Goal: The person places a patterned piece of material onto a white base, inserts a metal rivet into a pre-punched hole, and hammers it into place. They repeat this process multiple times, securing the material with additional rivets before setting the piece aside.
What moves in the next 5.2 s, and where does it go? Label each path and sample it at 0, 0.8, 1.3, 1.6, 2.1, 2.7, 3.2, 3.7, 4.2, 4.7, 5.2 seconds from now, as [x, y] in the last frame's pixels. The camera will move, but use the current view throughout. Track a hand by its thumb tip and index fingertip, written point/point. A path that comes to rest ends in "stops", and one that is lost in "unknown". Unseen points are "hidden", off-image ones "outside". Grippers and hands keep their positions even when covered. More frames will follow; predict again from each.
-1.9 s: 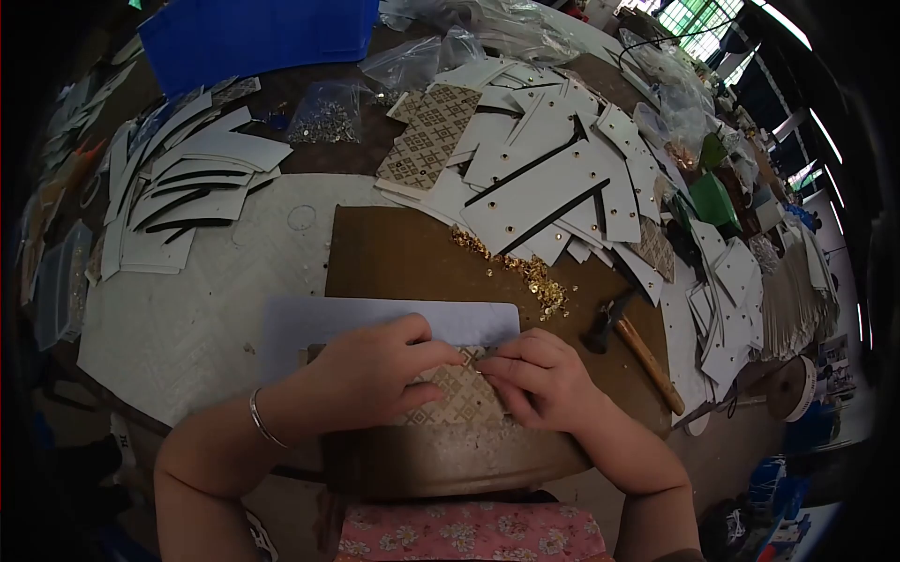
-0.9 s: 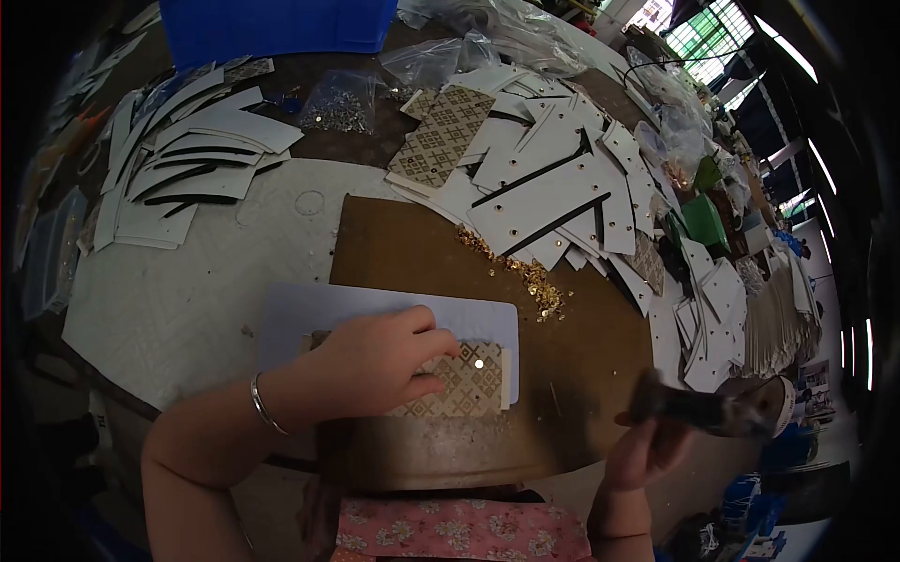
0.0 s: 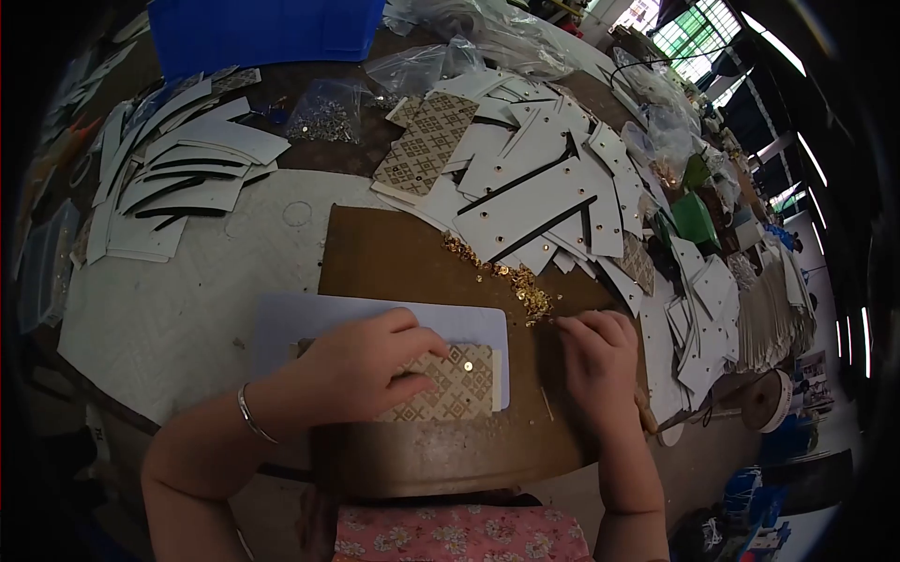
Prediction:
hammer with wooden handle: [636, 391] [636, 391] [636, 391] [636, 391] [636, 391] [636, 391] [636, 391] [636, 391] [636, 391] [636, 391] [609, 348]
beige patterned panel with white back: [415, 382] [383, 310] [390, 315] [389, 314] [390, 314] [402, 344] [421, 405] [420, 401] [425, 398] [427, 399] [425, 390]
small gold rivet: [467, 365] [425, 268] [433, 277] [431, 277] [430, 276] [445, 300] [475, 366] [475, 366] [474, 365] [474, 365] hidden
small gold rivet: hidden hidden hidden hidden hidden hidden hidden hidden [518, 328] [476, 397] [479, 397]
left hand: [422, 388]/[434, 361] [373, 300]/[384, 265] [378, 308]/[389, 274] [377, 308]/[388, 273] [374, 305]/[388, 272] [390, 327]/[405, 293] [430, 406]/[459, 361] [432, 409]/[462, 358] [432, 409]/[458, 361] [430, 410]/[452, 363] [428, 408]/[451, 362]
right hand: [573, 333]/[567, 317] [548, 316]/[549, 309] [533, 309]/[533, 300] [530, 320]/[528, 307] [536, 318]/[532, 309] [490, 404]/[476, 391] [498, 394]/[523, 388] [499, 394]/[522, 388] [527, 336]/[530, 326] [486, 406]/[486, 398] [615, 371]/[620, 357]

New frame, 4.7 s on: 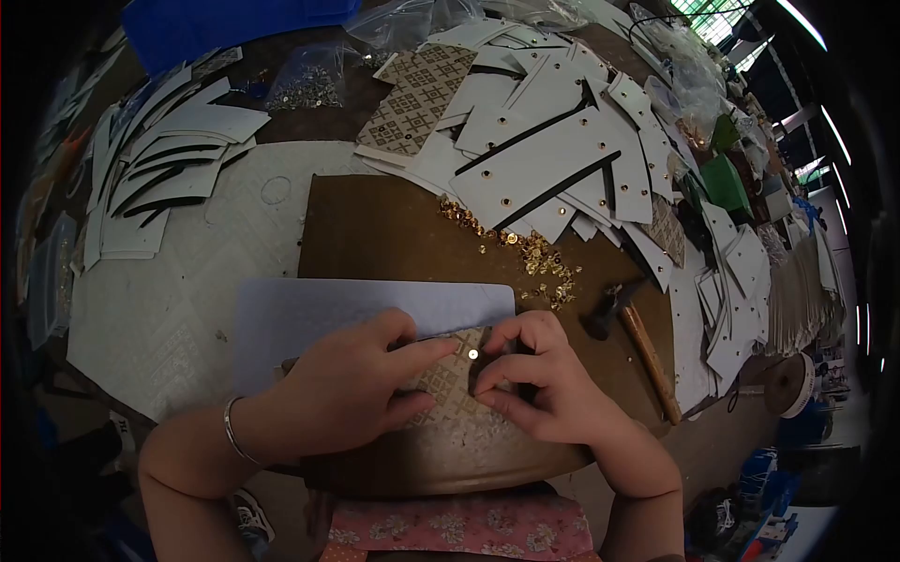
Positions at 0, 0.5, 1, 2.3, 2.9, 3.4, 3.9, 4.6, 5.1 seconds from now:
hammer with wooden handle: [637, 334] [636, 327] [568, 411] [650, 346] stops
beige patterned panel with white back: [429, 385] [431, 372] [427, 365] [545, 56] stops
beige patterned panel with white back: [211, 122] [211, 122] [211, 122] [213, 148] [329, 354] [328, 311] [363, 359] [411, 407] [407, 420]
gold rivet post: hidden hidden hidden hidden hidden [566, 296] [463, 355] [493, 374] [480, 367]
left hand: [421, 407]/[446, 353] [420, 405]/[445, 352] [422, 405]/[447, 350] [228, 163]/[225, 134] [331, 351]/[353, 322] [317, 314]/[334, 265] [358, 350]/[383, 311] [401, 413]/[430, 383] [395, 428]/[428, 401]
right hand: [489, 400]/[487, 393] [640, 354]/[646, 338] [598, 442]/[616, 407] [653, 380]/[654, 368] [536, 270]/[525, 254] [554, 279]/[551, 267] [485, 373]/[469, 355] [511, 380]/[495, 363] [491, 371]/[484, 360]

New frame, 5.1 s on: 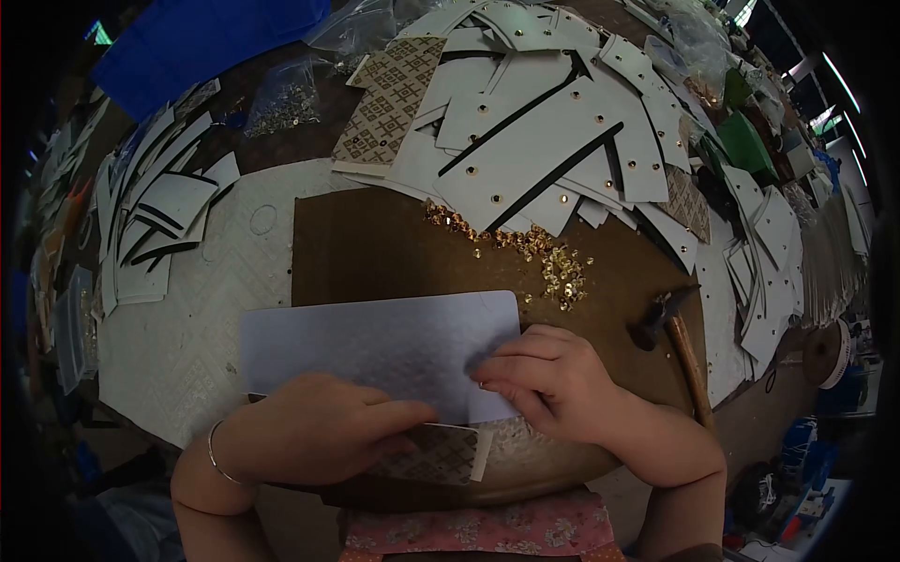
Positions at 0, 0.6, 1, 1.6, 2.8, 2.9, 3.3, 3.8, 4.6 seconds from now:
beige patterned panel with white back: [401, 447] [430, 409] [433, 412] [431, 410] [431, 412] [431, 413] [422, 418] stops
small gold rivet: hidden hidden hidden [543, 300] [492, 377] [483, 384] [469, 413] [465, 406] [477, 374]
left hand: [396, 452]/[427, 423] [401, 409]/[451, 367] [391, 410]/[459, 385] [403, 409]/[454, 382] [410, 410]/[453, 380] [411, 411]/[455, 380] [405, 408]/[453, 379] [413, 409]/[445, 382] [393, 404]/[441, 385]
right hand: [494, 387]/[484, 377] [511, 383]/[507, 363] [510, 384]/[507, 368] [548, 314]/[549, 295] [500, 383]/[496, 367] [493, 391]/[485, 373] [487, 414]/[475, 404] [484, 413]/[483, 399] [501, 382]/[496, 373]

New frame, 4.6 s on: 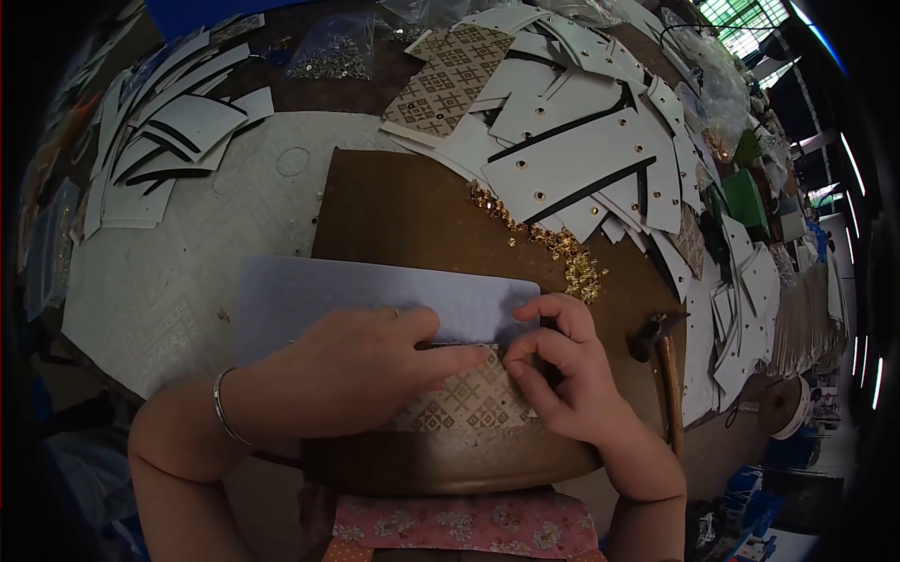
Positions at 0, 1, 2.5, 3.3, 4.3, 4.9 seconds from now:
hammer with wooden handle: [667, 361] [711, 465] [655, 343] stops
beige patterned panel with white back: [436, 392] [437, 391] [395, 275] [409, 318] [409, 370] [410, 368]
small gold rivet: [502, 357] [506, 370] [448, 217] [465, 269] [467, 339] [464, 336]
gold rivet post: hidden hidden [556, 271] [469, 375] hidden hidden
left hand: [412, 377]/[465, 363] [432, 387]/[466, 361] [355, 261]/[395, 214] [370, 306]/[414, 253] [391, 405]/[447, 327] [395, 405]/[442, 327]
right hand: [516, 369]/[515, 359] [677, 460]/[702, 440] [573, 277]/[568, 265] [526, 356]/[530, 349] [494, 386]/[511, 379] [566, 315]/[577, 304]

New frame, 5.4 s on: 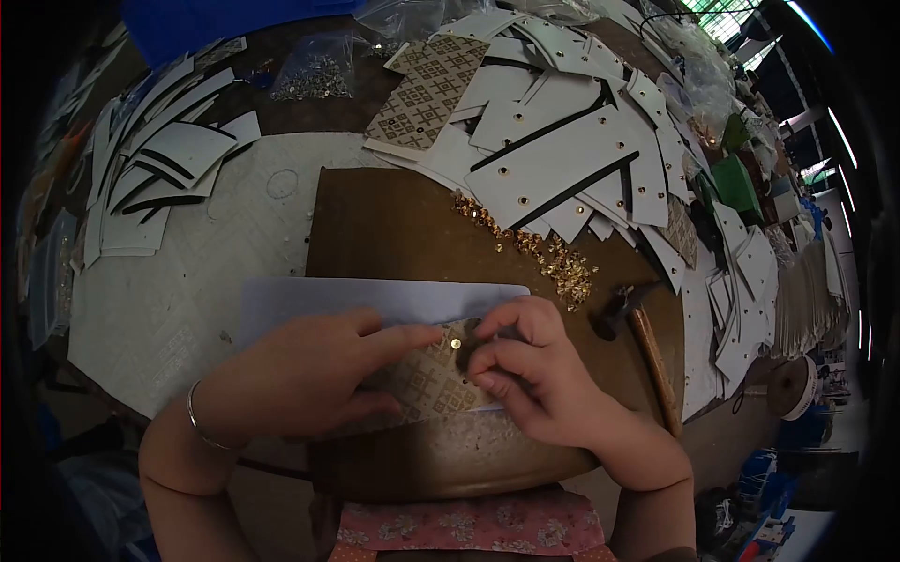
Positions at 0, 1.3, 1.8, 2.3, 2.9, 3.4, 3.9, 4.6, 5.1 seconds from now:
hammer with wooden handle: [644, 337] [561, 391] [637, 348] [655, 335] stops
beige patterned panel with white back: [408, 379] [392, 382] [401, 369] [404, 396] [395, 422] [427, 396] [435, 392] stops
left hand: [393, 411]/[434, 338] [388, 409]/[427, 340] [391, 397]/[435, 334] [386, 460]/[444, 412] [389, 436]/[399, 407] [423, 391]/[463, 368] [435, 384]/[466, 362] unknown
right hand: [484, 380]/[479, 377] [570, 429]/[574, 400] [641, 385]/[642, 355] [541, 262]/[526, 240] [501, 379]/[490, 368] [519, 368]/[516, 353] [519, 355]/[518, 344] [572, 299]/[571, 291] [567, 297]/[573, 284]

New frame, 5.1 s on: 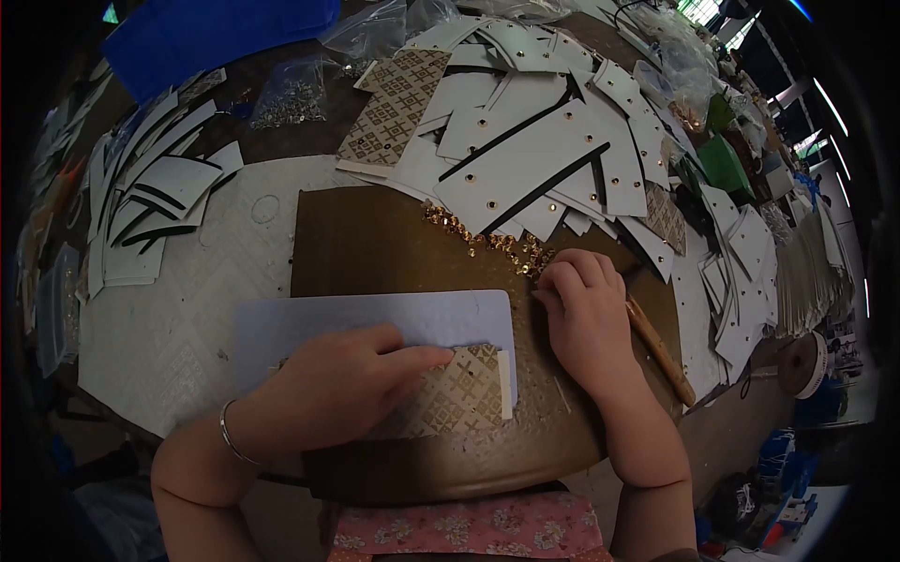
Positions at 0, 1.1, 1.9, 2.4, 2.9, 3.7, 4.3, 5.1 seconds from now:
hammer with wooden handle: [645, 330] [645, 330] [704, 446] [589, 365] [633, 338] stops
beige patterned panel with white back: [415, 395] [412, 396] [401, 396] [400, 396] [428, 405] [419, 420] [387, 354] [354, 284]
small gold rivet: [534, 288] [470, 373] [470, 373] [470, 373] [491, 360] hidden hidden [360, 214]
left hand: [414, 385]/[437, 365] [413, 385]/[436, 365] [414, 386]/[422, 362] [415, 388]/[419, 360] [420, 459]/[466, 363] [418, 451]/[470, 392] [351, 382]/[389, 290] [314, 319]/[337, 218]
right hand: [546, 295]/[550, 282] [494, 363]/[499, 333] [681, 446]/[717, 417] [592, 402]/[594, 362] [538, 445]/[550, 437] [505, 399]/[514, 391] [661, 335]/[669, 332] [525, 273]/[510, 256]

